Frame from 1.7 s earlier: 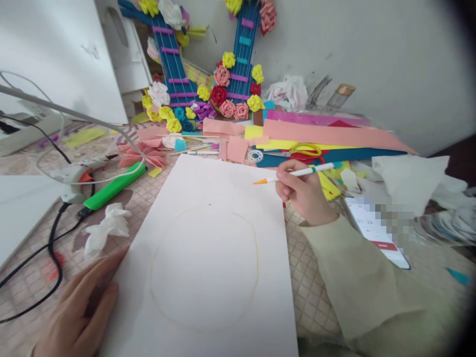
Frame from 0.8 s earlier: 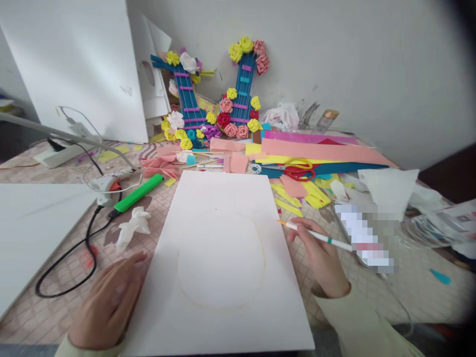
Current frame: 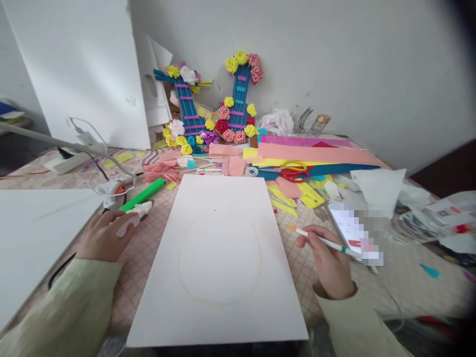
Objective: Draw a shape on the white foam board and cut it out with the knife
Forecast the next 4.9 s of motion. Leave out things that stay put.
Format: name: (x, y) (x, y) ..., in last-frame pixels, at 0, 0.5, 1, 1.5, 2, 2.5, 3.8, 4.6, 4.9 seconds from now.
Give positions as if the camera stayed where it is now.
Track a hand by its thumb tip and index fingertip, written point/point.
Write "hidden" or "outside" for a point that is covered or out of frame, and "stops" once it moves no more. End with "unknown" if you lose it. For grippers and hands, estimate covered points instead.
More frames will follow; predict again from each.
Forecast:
white foam board with sketched outline: (221, 240) (221, 240) (221, 240) (221, 240) (221, 240) (214, 255) stops
white marker with orange tip: (322, 241) (323, 251) (326, 255) (325, 253) (321, 281) (327, 282) (256, 262) stops
crumpled white tissue: (137, 213) (141, 212) (146, 216) (145, 221) (134, 239) stops
left hand: (132, 221)/(135, 214) (136, 217)/(137, 210) (140, 225)/(144, 224) (141, 221)/(145, 214) (149, 257)/(157, 239) (158, 252)/(162, 239) (155, 257)/(157, 250) stops
right hand: (310, 233)/(305, 231) (307, 241)/(303, 238) (309, 243)/(306, 240) (311, 243)/(306, 240) (302, 269)/(298, 255) (315, 272)/(304, 260) (256, 268)/(253, 255) stops

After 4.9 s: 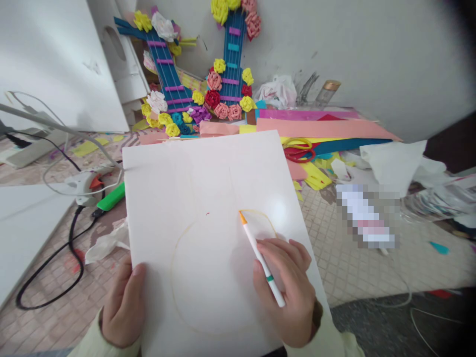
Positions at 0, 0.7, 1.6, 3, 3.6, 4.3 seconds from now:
white marker with orange tip: (261, 258) (270, 259) (277, 262) (334, 266) (313, 245) (325, 226)
left hand: (141, 261)/(147, 252) (143, 260)/(149, 252) (143, 262)/(145, 253) (148, 258)/(151, 246) (163, 217)/(161, 205) (139, 256)/(145, 228)
right hand: (262, 264)/(258, 250) (269, 264)/(268, 250) (274, 268)/(275, 253) (339, 270)/(334, 257) (316, 246)/(308, 238) (339, 241)/(325, 227)

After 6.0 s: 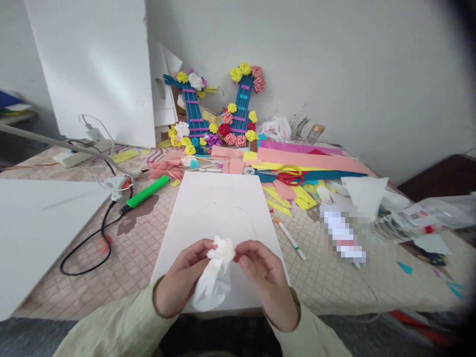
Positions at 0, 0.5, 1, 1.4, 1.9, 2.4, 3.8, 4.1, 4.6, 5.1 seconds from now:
crumpled white tissue: (214, 274) (222, 274) (247, 310) (253, 298) (241, 280) (254, 311) (247, 208) (251, 207) (249, 206) (253, 211)
left hand: (222, 260)/(218, 253) (205, 251)/(206, 250) (225, 289)/(237, 269) (233, 275)/(230, 280) (227, 275)/(230, 280) (242, 292)/(257, 286) (181, 298)/(173, 254) stops
right hand: (239, 260)/(235, 255) (240, 283)/(238, 268) (247, 279)/(247, 273) (256, 276)/(252, 269) (254, 270)/(254, 268) (250, 280)/(248, 276) (255, 207)/(250, 215) (255, 207)/(251, 217) (255, 207)/(251, 217) (258, 210)/(254, 220)

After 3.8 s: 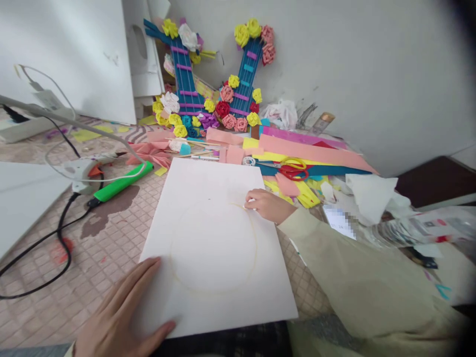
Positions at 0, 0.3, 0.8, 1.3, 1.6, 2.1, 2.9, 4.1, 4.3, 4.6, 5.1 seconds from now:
crumpled white tissue: (247, 206) (252, 205) (249, 204) (254, 210) (248, 205) (250, 206) (244, 202) (233, 199) (231, 197) (243, 198) (249, 203)
right hand: (255, 205)/(249, 214) (256, 205)/(251, 216) (256, 205)/(251, 216) (259, 208)/(253, 219) (256, 204)/(250, 214) (254, 203)/(250, 214) (249, 201)/(245, 211) (235, 200)/(234, 206) (235, 199)/(232, 206) (247, 199)/(242, 208) (253, 202)/(249, 211)

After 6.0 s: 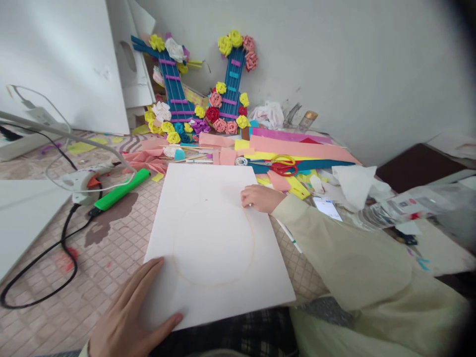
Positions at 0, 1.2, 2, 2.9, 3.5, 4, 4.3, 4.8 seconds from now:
white foam board with sketched outline: (213, 229) (213, 229) (213, 229) (213, 229) (216, 231) (225, 242) (227, 246) (230, 237)
white marker with orange tip: (287, 233) (287, 233) (287, 233) (285, 231) (294, 256) (319, 276) (346, 273) (278, 184)
crumpled white tissue: (245, 203) (252, 210) (303, 284) (109, 218) (113, 223) stops
left hand: (173, 306)/(162, 263) (173, 305)/(161, 262) (156, 306)/(164, 272) (84, 243)/(86, 229) (151, 257)/(154, 238) (165, 247)/(164, 230) (173, 234)/(174, 217) (187, 184)/(185, 172)
right hand: (251, 204)/(247, 212) (255, 209)/(252, 216) (315, 252)/(305, 236) (289, 236)/(295, 222) (288, 263)/(286, 256) (314, 282)/(308, 276) (347, 278)/(330, 255) (278, 181)/(273, 180)

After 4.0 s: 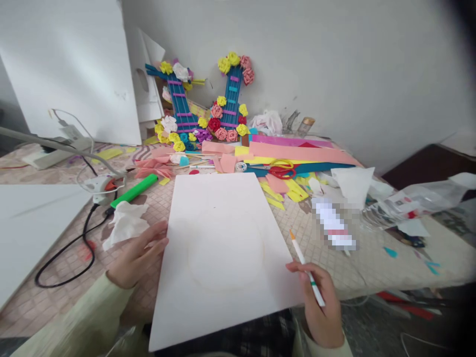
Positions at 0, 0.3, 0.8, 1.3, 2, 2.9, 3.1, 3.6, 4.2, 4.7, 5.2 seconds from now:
white marker with orange tip: (306, 268) (332, 266) (270, 186) (245, 175) (246, 176) (233, 181) (233, 182) (233, 181) (229, 181) stops
left hand: (167, 240)/(167, 227) (175, 229)/(177, 215) (189, 187)/(188, 177) (194, 190)/(184, 174) (196, 187)/(179, 172) (203, 194)/(193, 174) stops
right hand: (305, 276)/(300, 271) (336, 272)/(322, 251) (270, 181)/(266, 181) (241, 173)/(243, 174) (245, 173)/(245, 175) (231, 177)/(231, 176) (230, 177)/(231, 177) (229, 177)/(231, 177) (227, 176)/(229, 177) stops

